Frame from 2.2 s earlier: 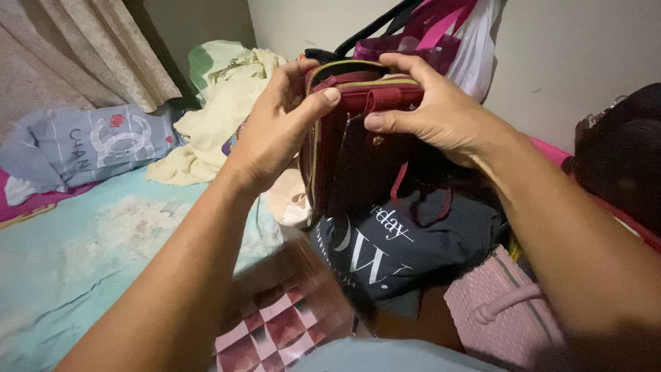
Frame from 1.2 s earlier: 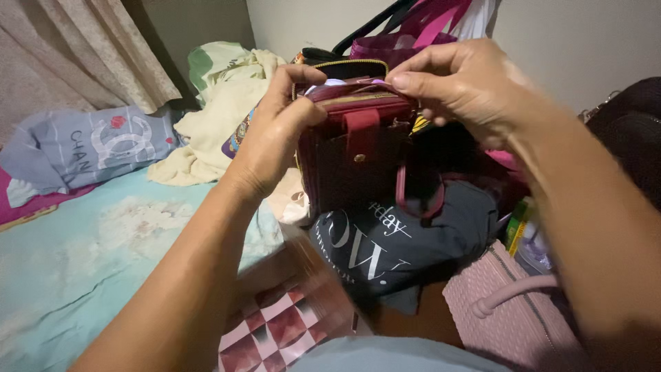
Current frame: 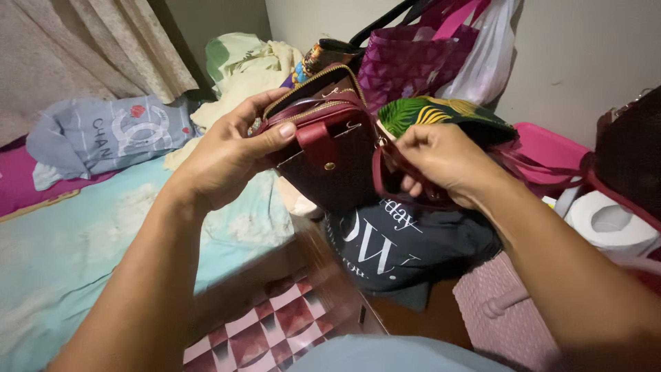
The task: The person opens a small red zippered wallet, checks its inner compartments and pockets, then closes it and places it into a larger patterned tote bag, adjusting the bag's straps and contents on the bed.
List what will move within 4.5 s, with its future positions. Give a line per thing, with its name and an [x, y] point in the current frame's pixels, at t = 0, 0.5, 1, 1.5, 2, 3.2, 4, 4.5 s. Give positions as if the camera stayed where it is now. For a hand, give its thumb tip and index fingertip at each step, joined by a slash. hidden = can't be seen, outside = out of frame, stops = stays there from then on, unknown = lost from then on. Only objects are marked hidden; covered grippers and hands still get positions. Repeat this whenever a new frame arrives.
small red zippered wallet: [328, 145] [328, 143] [346, 146] [342, 144] [356, 142] [378, 140] [376, 138] [383, 137]
left hand: [290, 128]/[292, 94] [296, 121]/[306, 86] [357, 123]/[303, 58] [347, 115]/[317, 78] [375, 108]/[343, 70] [406, 91]/[355, 77] [372, 80]/[332, 115] [389, 80]/[383, 78]
right hand: [399, 144]/[394, 155] [391, 157]/[383, 156] [406, 160]/[386, 148] [398, 104]/[391, 110] [395, 51]/[393, 64] [389, 32]/[398, 59] [380, 66]/[419, 66] [399, 62]/[419, 73]

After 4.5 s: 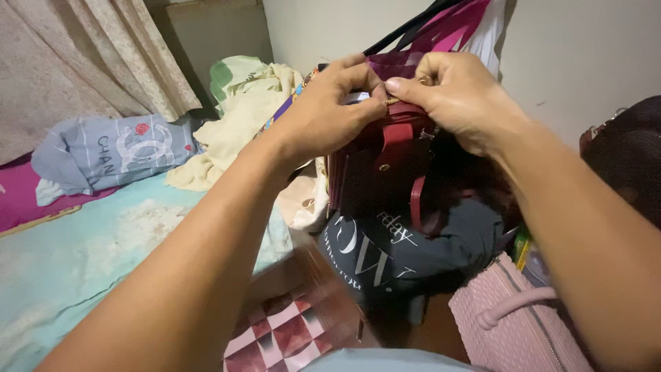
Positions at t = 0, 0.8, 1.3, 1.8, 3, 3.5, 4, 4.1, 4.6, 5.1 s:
small red zippered wallet: [380, 153] [389, 155] [382, 159] [381, 160] [389, 160] stops
left hand: [385, 101]/[379, 99] [381, 101]/[381, 91] [399, 93]/[381, 73] [391, 97]/[382, 90] [416, 108]/[387, 95] [413, 110]/[384, 86] [408, 111]/[367, 72] [412, 117]/[368, 78] [413, 121]/[385, 101] [401, 123]/[361, 93]
right hand: [394, 85]/[412, 94] [428, 61]/[427, 88] [415, 67]/[414, 92] [415, 65]/[416, 91] [418, 62]/[419, 87] [384, 74]/[405, 104] [379, 74]/[390, 101] [384, 67]/[386, 94] [412, 61]/[415, 87] [396, 74]/[401, 95]

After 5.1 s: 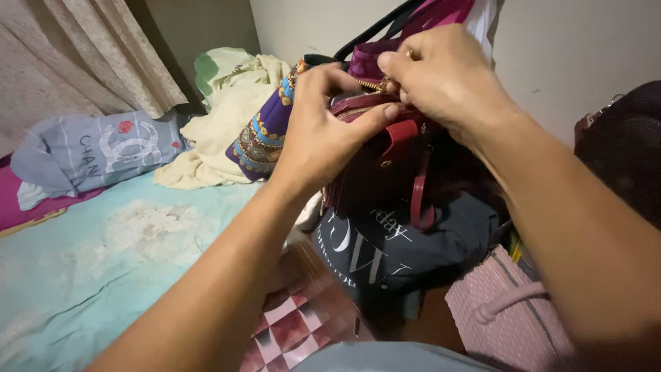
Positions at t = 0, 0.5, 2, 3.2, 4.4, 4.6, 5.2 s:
small red zippered wallet: [380, 155] [383, 152] [406, 130] [419, 136] [412, 152] [410, 155] [415, 139]
left hand: [392, 114]/[350, 84] [402, 106]/[355, 82] [416, 146]/[377, 88] [421, 136]/[399, 114] [415, 142]/[391, 113] [413, 139]/[383, 108] [409, 146]/[377, 107]
right hand: [386, 62]/[391, 85] [402, 65]/[414, 77] [426, 40]/[431, 56] [409, 65]/[430, 76] [387, 90]/[405, 85] [382, 89]/[401, 90] [418, 138]/[411, 67]

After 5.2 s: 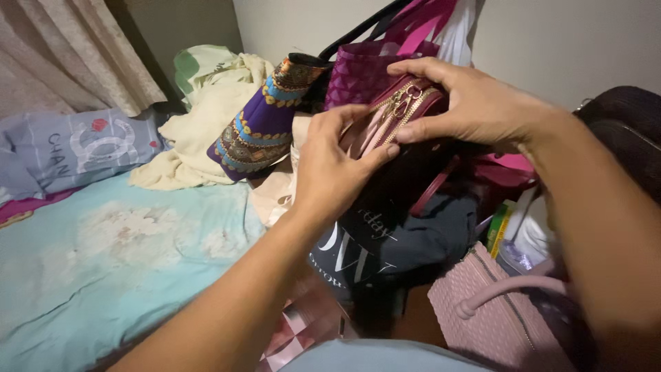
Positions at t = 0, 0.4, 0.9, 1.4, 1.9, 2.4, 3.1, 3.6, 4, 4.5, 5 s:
small red zippered wallet: [398, 143] [398, 139] [393, 140] [391, 135] [397, 143] [395, 147] [402, 150] [395, 155] [391, 159] [382, 159] [378, 154]
left hand: [392, 150]/[360, 111] [382, 130]/[367, 123] [384, 171]/[360, 150] [374, 164]/[366, 147] [396, 161]/[371, 140] [392, 162]/[364, 117] [394, 161]/[376, 129] [392, 115]/[373, 133] [392, 120]/[373, 137] [380, 119]/[378, 132] [374, 117]/[374, 130]
right hand: [401, 142]/[394, 72] [407, 157]/[389, 73] [407, 170]/[383, 70] [401, 165]/[387, 72] [401, 154]/[390, 89] [400, 155]/[395, 104] [395, 152]/[392, 111] [391, 157]/[388, 111] [398, 157]/[389, 111] [392, 161]/[385, 109] [388, 159]/[381, 107]

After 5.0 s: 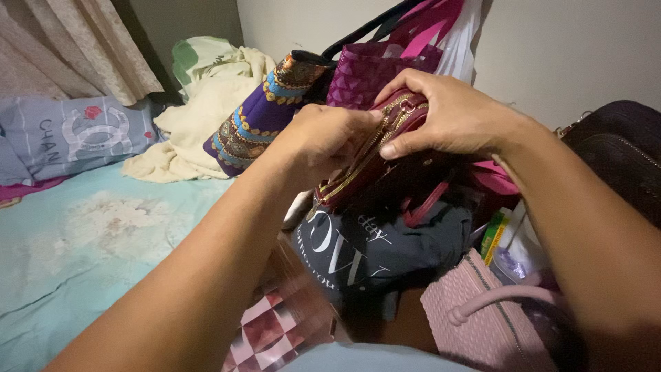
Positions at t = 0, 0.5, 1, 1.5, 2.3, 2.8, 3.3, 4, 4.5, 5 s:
small red zippered wallet: [380, 153] [375, 151] [383, 148] [389, 148] [380, 148] [379, 148] [381, 145] [373, 144] [348, 144] [346, 149]
round white compact mirror: hidden hidden hidden [377, 99] [377, 99] [360, 98] [364, 88] [436, 39] [433, 160] [430, 184]
left hand: [378, 116]/[377, 129] [370, 75]/[368, 79] [362, 122]/[370, 106] [341, 127]/[340, 115] [326, 131]/[320, 112] [363, 132]/[313, 88] [393, 187]/[309, 80] [367, 160]/[338, 119] [348, 154]/[309, 120] [340, 165]/[314, 121]
right hand: [390, 158]/[385, 106] [380, 95]/[385, 87] [411, 72]/[416, 85] [447, 89]/[452, 98] [388, 108]/[377, 85] [376, 100]/[371, 84] [376, 96]/[373, 74] [474, 31]/[460, 28] [436, 137]/[433, 134] [418, 93]/[404, 95]

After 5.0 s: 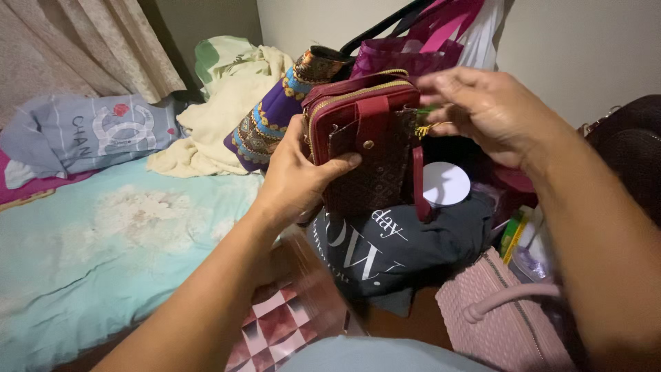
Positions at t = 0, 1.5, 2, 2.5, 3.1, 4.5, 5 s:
small red zippered wallet: [364, 145] [384, 149] [379, 146] [378, 146] [396, 141] [410, 144] [401, 145]
left hand: [357, 160]/[332, 117] [369, 175]/[345, 115] [365, 177]/[340, 111] [365, 176]/[337, 110] [389, 169]/[365, 113] [402, 166]/[375, 107] [395, 172]/[370, 78]
right hand: [438, 88]/[424, 91] [444, 83]/[426, 87] [428, 108]/[421, 104] [428, 108]/[420, 105] [457, 60]/[458, 71] [411, 60]/[421, 80] [370, 59]/[390, 85]

